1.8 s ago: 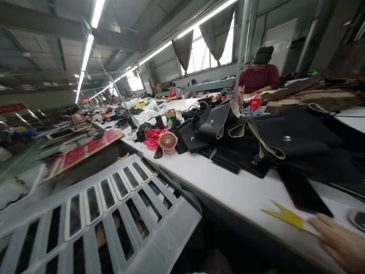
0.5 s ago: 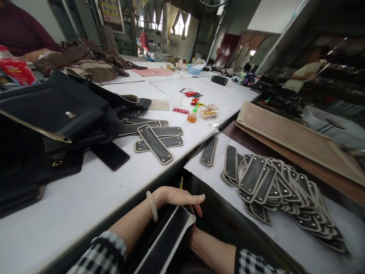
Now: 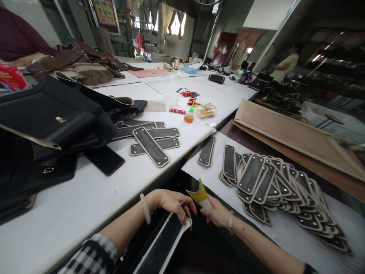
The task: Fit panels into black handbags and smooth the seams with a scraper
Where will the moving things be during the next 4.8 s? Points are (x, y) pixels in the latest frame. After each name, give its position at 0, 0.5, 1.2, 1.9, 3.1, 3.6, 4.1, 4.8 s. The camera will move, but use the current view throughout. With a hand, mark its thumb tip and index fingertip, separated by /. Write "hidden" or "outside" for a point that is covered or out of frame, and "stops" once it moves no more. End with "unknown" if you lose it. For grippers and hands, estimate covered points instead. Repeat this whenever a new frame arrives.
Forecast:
yellow scraper: (201, 197) (201, 229) (195, 232) (193, 233) (169, 194) (165, 195) (172, 196) (183, 198)
black handbag with white-edged base: (163, 245) (166, 241) (165, 239) (162, 241) (159, 253) (163, 247) (164, 254) (166, 248)
left hand: (185, 231)/(196, 218) (189, 227)/(196, 201) (185, 221)/(196, 196) (186, 207)/(193, 191) (174, 205)/(182, 203) (174, 202)/(181, 208) (175, 205)/(181, 211) (173, 209)/(160, 186)
right hand: (195, 210)/(196, 202) (202, 223)/(210, 233) (196, 224)/(203, 242) (193, 222)/(197, 244) (164, 202)/(166, 215) (166, 203)/(167, 208) unknown

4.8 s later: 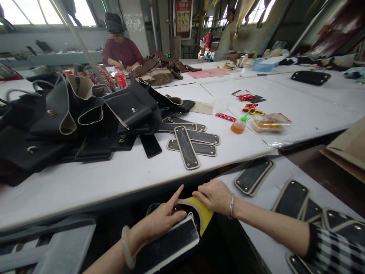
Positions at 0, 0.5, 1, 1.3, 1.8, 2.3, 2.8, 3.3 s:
yellow scraper: (200, 211) (200, 214) (200, 224) (199, 227) (142, 227) (109, 249) (115, 247) (123, 256)
black handbag with white-edged base: (168, 244) (168, 246) (163, 254) (159, 253) (157, 249) (142, 258) (139, 261) (147, 261)
left hand: (185, 214)/(182, 187) (187, 214)/(194, 206) (188, 217)/(192, 220) (152, 211)/(161, 206) outside/(117, 250) outside/(82, 263) outside/(103, 255) outside/(110, 254)
right hand: (194, 193)/(203, 199) (188, 197)/(199, 201) (190, 202)/(199, 209) (186, 207)/(196, 212) (128, 213)/(144, 213) (82, 263)/(106, 238) (87, 268)/(108, 240) (98, 260)/(121, 242)

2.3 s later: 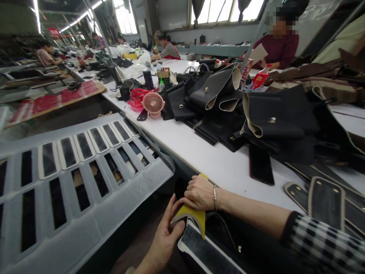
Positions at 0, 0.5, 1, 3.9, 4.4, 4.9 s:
yellow scraper: (194, 213) (197, 217) (201, 233) (181, 262) (186, 270) (190, 267)
black handbag with white-edged base: (211, 255) (211, 256) (219, 269) (230, 272) outside outside
left hand: (181, 221)/(174, 196) (187, 223)/(190, 212) (184, 218)/(195, 218) unknown
right hand: (180, 201)/(192, 201) (180, 206)/(192, 204) (188, 212)/(200, 218) (179, 246)/(164, 243) (183, 249)/(162, 253) (186, 249)/(165, 255)

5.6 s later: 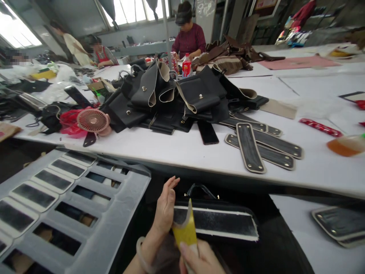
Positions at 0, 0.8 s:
yellow scraper: (186, 233) (204, 155)
left hand: (171, 188)/(175, 179) (166, 218)/(169, 202)
right hand: (183, 235)/(182, 259) (232, 180)/(228, 176)

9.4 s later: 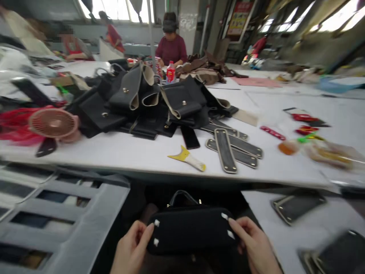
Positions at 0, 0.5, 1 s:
right hand: (232, 220)/(237, 232) (231, 216)/(236, 227) (232, 215)/(237, 224)

